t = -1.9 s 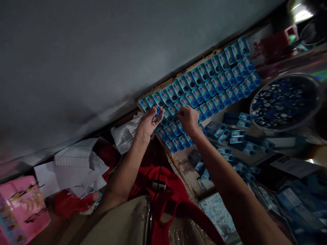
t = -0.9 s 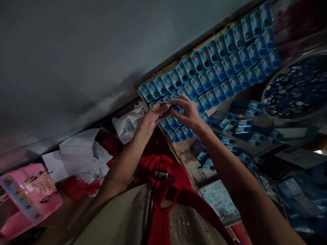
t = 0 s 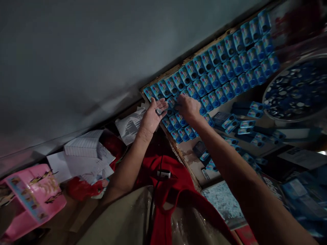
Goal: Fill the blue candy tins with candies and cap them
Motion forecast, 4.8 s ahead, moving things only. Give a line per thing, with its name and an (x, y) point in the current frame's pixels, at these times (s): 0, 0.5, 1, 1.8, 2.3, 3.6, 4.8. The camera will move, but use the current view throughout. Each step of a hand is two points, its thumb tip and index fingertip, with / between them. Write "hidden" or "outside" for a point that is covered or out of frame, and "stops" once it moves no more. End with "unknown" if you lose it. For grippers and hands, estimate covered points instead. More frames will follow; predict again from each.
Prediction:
handful of blue and silver caps: hidden hidden hidden hidden (298, 73) (178, 136) hidden
left hand: (153, 94)/(164, 99) (149, 98)/(155, 101) (153, 85)/(149, 87) (312, 69)/(295, 73) (316, 57)/(319, 62) (173, 125)/(176, 126) unknown
right hand: (177, 107)/(177, 104) (176, 111)/(173, 109) (161, 99)/(164, 96) (294, 89)/(301, 82) (314, 76)/(317, 71) (191, 118)/(188, 116) (164, 112)/(165, 109)

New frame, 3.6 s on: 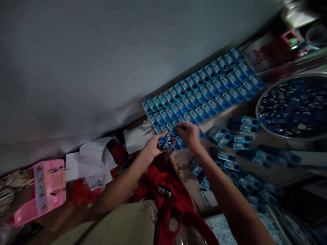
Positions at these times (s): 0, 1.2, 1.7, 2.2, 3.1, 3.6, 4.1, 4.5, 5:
handful of blue and silver caps: (166, 142) hidden (145, 133) (148, 132) (145, 128) (146, 126) (146, 124) (147, 122) (144, 122)
right hand: (177, 127)/(176, 126) (158, 122)/(160, 120) (153, 122)/(154, 121) (147, 120)/(146, 121) (144, 118)/(144, 115) (157, 116)/(155, 115) (154, 112)/(155, 115) (156, 108)/(155, 109) (154, 106)/(152, 103)

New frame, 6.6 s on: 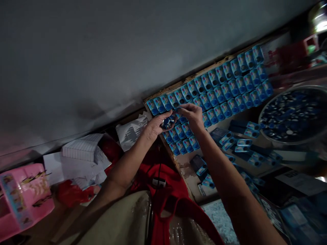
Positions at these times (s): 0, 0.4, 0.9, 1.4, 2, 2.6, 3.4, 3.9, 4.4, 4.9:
handful of blue and silver caps: (169, 122) (162, 116) (166, 117) (169, 117) (166, 108) (173, 115) (173, 105) (178, 103) (180, 95) (180, 103)
left hand: (171, 111)/(172, 113) (161, 104)/(167, 104) unknown
right hand: (177, 108)/(177, 108) (178, 103)/(178, 100) (172, 110)/(168, 108) (178, 109)/(177, 109) (183, 98)/(185, 97) (179, 106)/(176, 106) (188, 93)/(191, 92) (193, 101)/(192, 101) (193, 89)/(198, 86) (189, 97)/(186, 101)

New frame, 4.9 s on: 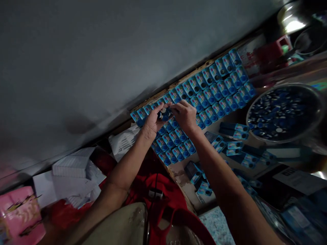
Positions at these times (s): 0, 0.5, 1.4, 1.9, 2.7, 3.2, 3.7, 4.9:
handful of blue and silver caps: (164, 114) (168, 105) (174, 109) (173, 106) (181, 100) (181, 101) hidden (187, 96)
left hand: (164, 102)/(168, 101) (167, 92)/(171, 94) (174, 96)/(181, 96) (168, 92)/(180, 94) (176, 86)/(187, 87) (174, 85)/(186, 85) unknown
right hand: (172, 108)/(170, 111) (186, 95)/(187, 93) (195, 93)/(193, 92) (190, 87)/(195, 87) (199, 87)/(199, 86) (195, 83)/(202, 86) (186, 109)/(178, 107) (203, 79)/(205, 80)

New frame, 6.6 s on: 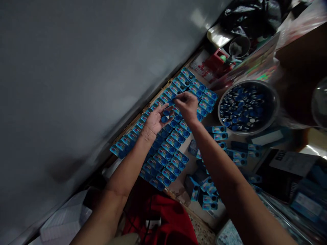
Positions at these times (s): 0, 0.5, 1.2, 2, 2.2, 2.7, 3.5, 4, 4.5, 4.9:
handful of blue and silver caps: (166, 117) (163, 110) (165, 117) (166, 108) (166, 109) (167, 108) (167, 104) (155, 97) hidden hidden
left hand: (161, 104)/(169, 103) (158, 98)/(166, 97) (163, 105)/(167, 103) (159, 96)/(167, 92) (157, 96)/(166, 92) (160, 95)/(169, 93) (157, 90)/(167, 88) (162, 91)/(162, 87) (172, 107)/(170, 100) (174, 106)/(169, 99)
right hand: (175, 100)/(173, 100) (177, 89)/(184, 89) (162, 114)/(160, 113) (180, 82)/(186, 83) (178, 85)/(180, 86) (179, 96)/(175, 97) (181, 82)/(182, 82) (188, 83)/(185, 82) (195, 57)/(199, 73) (200, 73)/(203, 77)

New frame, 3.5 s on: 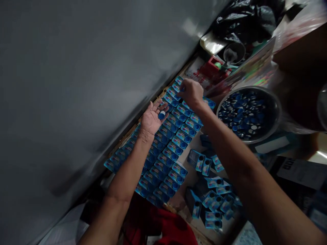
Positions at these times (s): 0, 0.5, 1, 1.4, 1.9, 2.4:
handful of blue and silver caps: (162, 115) (149, 109) hidden hidden hidden hidden
left hand: (151, 101)/(161, 98) (156, 103)/(155, 98) (168, 117)/(165, 110) (170, 116)/(165, 108) (172, 113)/(165, 108) (212, 106)/(207, 104)
right hand: (176, 91)/(178, 91) (183, 92)/(180, 91) (190, 65)/(195, 80) (195, 81)/(199, 85) (215, 230)/(215, 231) (206, 234)/(203, 229)

